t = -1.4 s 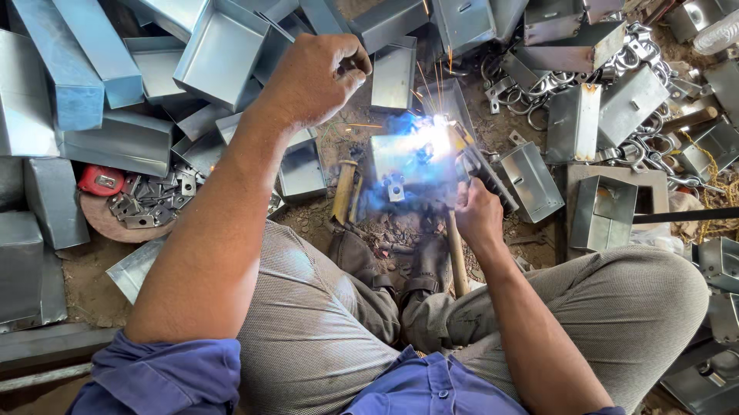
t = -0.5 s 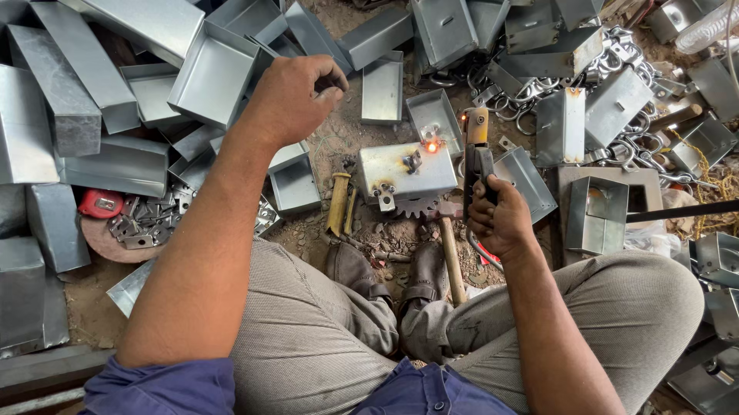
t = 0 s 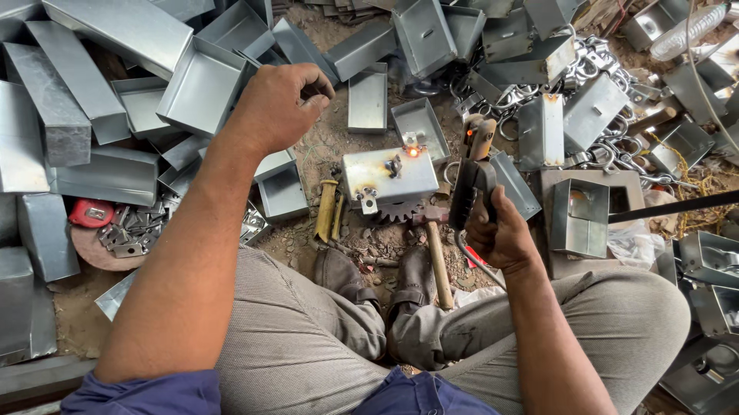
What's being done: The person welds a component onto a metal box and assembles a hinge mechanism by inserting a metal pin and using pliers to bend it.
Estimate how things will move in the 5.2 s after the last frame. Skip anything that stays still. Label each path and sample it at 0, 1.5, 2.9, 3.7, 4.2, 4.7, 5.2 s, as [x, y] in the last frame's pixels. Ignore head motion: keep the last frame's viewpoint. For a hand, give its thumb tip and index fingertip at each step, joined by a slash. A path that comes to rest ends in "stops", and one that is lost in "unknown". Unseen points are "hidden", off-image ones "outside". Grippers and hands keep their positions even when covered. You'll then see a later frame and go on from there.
welding electrode holder: [473, 173] [476, 233] [461, 249] stops
left hand: [326, 102]/[328, 94] [381, 128]/[383, 116] [351, 134]/[354, 121] stops
right hand: [505, 187]/[488, 218] [478, 237]/[491, 243] [454, 272]/[468, 264] [470, 270]/[467, 274] [471, 269]/[471, 271] [474, 260]/[478, 260] [472, 264]/[481, 259]

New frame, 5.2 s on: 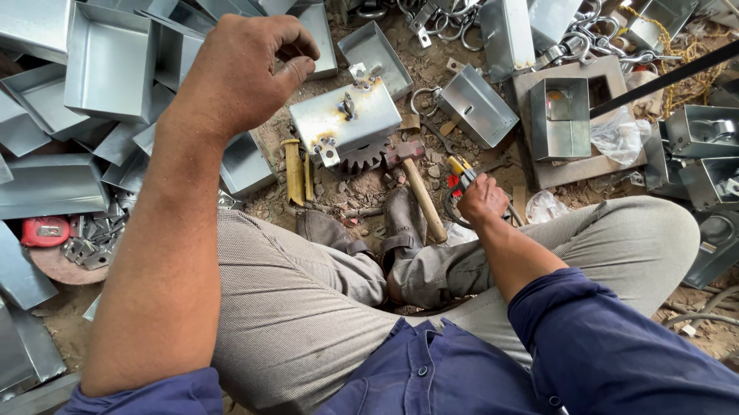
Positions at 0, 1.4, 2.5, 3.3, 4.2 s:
welding electrode holder: [464, 175] [467, 172] [477, 172] [488, 198] [488, 198]
left hand: [310, 64]/[307, 48] [310, 64]/[310, 49] [310, 66]/[309, 51] [303, 77]/[303, 64] [276, 119]/[277, 106]
right hand: [473, 191]/[481, 185] [474, 194]/[477, 192] [461, 189]/[485, 191] [594, 69]/[582, 57] [672, 121]/[668, 111]

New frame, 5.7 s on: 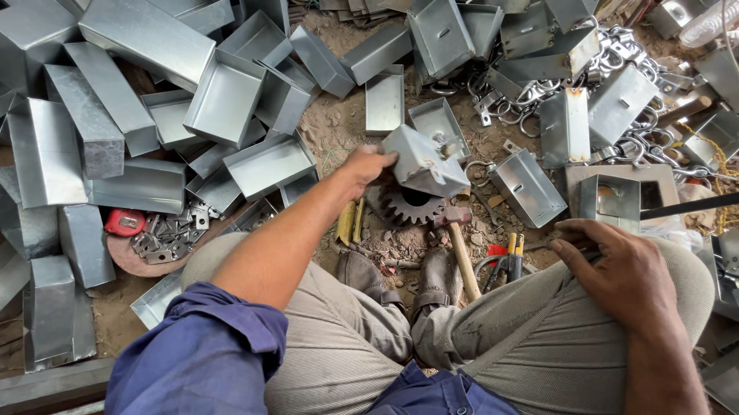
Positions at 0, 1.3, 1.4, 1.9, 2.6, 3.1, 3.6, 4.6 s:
metal box with welded tabs: [425, 161] [543, 246] [605, 258] outside outside outside stops
open slotted metal box: [565, 127] [565, 127] [565, 127] [565, 127] [565, 127] [565, 127] [565, 127] [532, 121]
left hand: [397, 155]/[395, 155] [500, 211]/[500, 182] [526, 206]/[524, 169] [443, 173]/[445, 135] [334, 206]/[334, 180] [271, 230]/[265, 209] [240, 241]/[232, 226] [221, 264]/[216, 255]
right hand: [556, 244]/[566, 223] [520, 226]/[509, 217] [578, 240]/[563, 230] unknown

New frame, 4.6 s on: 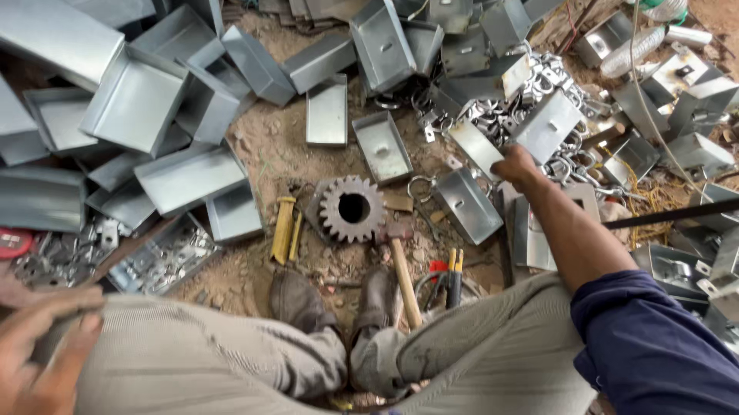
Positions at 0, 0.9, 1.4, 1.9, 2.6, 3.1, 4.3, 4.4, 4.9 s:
open slotted metal box: [477, 149] [348, 212] [361, 198] stops
left hand: [99, 323]/[96, 310] outside outside/[168, 379] [142, 398]/[177, 360] [169, 386]/[208, 358] [120, 377]/[188, 341] outside/[134, 344] outside/[111, 344] [114, 391]/[143, 308]
right hand: [495, 169]/[498, 155] [372, 258]/[358, 233] [474, 264]/[475, 238] [511, 273]/[509, 261] [632, 320]/[620, 303] [563, 374]/[491, 353] outside/[685, 352] outside/[708, 369] [586, 357]/[604, 320]

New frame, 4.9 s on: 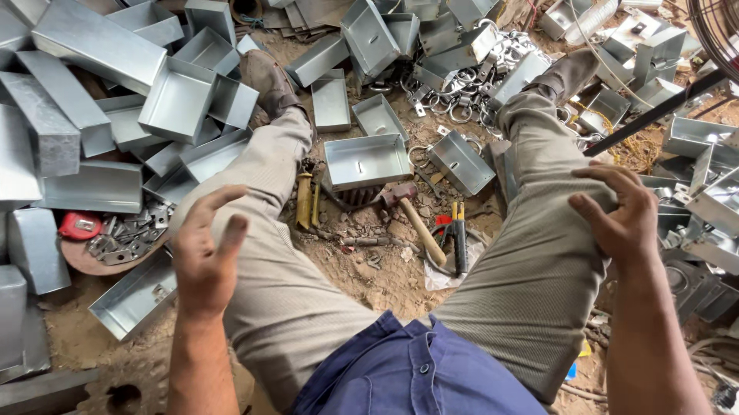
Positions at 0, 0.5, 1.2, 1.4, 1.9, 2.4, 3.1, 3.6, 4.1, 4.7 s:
open slotted metal box: [367, 161] [367, 161] [356, 174] [360, 173] [355, 168] stops
metal ring with hinged tab: hidden hidden hidden hidden [465, 114] [433, 197] [407, 209] [403, 233] [354, 227] [311, 187]
left hand: [234, 217]/[233, 190] [337, 159]/[330, 144] [317, 168]/[315, 165] [317, 171]/[316, 169] [321, 169]/[320, 167] [325, 177]/[327, 176] [387, 215]/[382, 216] [398, 240]/[403, 239] [346, 193]/[376, 210] [296, 180]/[317, 181]
right hand: [571, 197]/[581, 176] [474, 162]/[470, 152] [462, 145]/[464, 138] [471, 143]/[469, 138] [470, 116]/[466, 113] [438, 184]/[442, 186] [428, 202]/[422, 200] [421, 190]/[410, 205] [402, 193]/[390, 191] [444, 207]/[445, 201]

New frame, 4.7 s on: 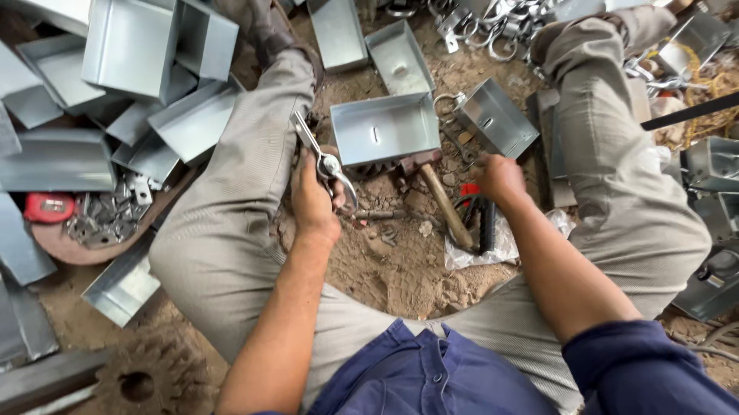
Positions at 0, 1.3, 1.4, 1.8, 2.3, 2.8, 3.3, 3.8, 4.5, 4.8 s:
metal ring with hinged tab: [326, 164] [371, 179] [375, 182] [370, 197] [360, 189] [368, 200] [386, 250] [364, 193] [380, 216] [375, 189]
small steel wrench: [457, 145] [460, 128] [465, 124] [396, 214] [387, 220] [392, 227] [412, 259] [390, 224] [403, 235] [425, 210]
left hand: [307, 154]/[332, 155] [360, 167]/[378, 170] [361, 169]/[380, 173] [350, 171]/[376, 188] [340, 183]/[372, 189] [344, 180]/[378, 210] [402, 219]/[389, 254] [341, 181]/[372, 205] [369, 179]/[373, 219] [346, 172]/[374, 177]
right hand: [475, 174]/[478, 164] [475, 135]/[477, 141] [481, 137]/[475, 145] [410, 213]/[399, 233] [402, 223]/[397, 245] [401, 239]/[413, 257] [429, 261]/[448, 260] [402, 231]/[408, 259] [414, 237]/[431, 260] [435, 215]/[435, 229]

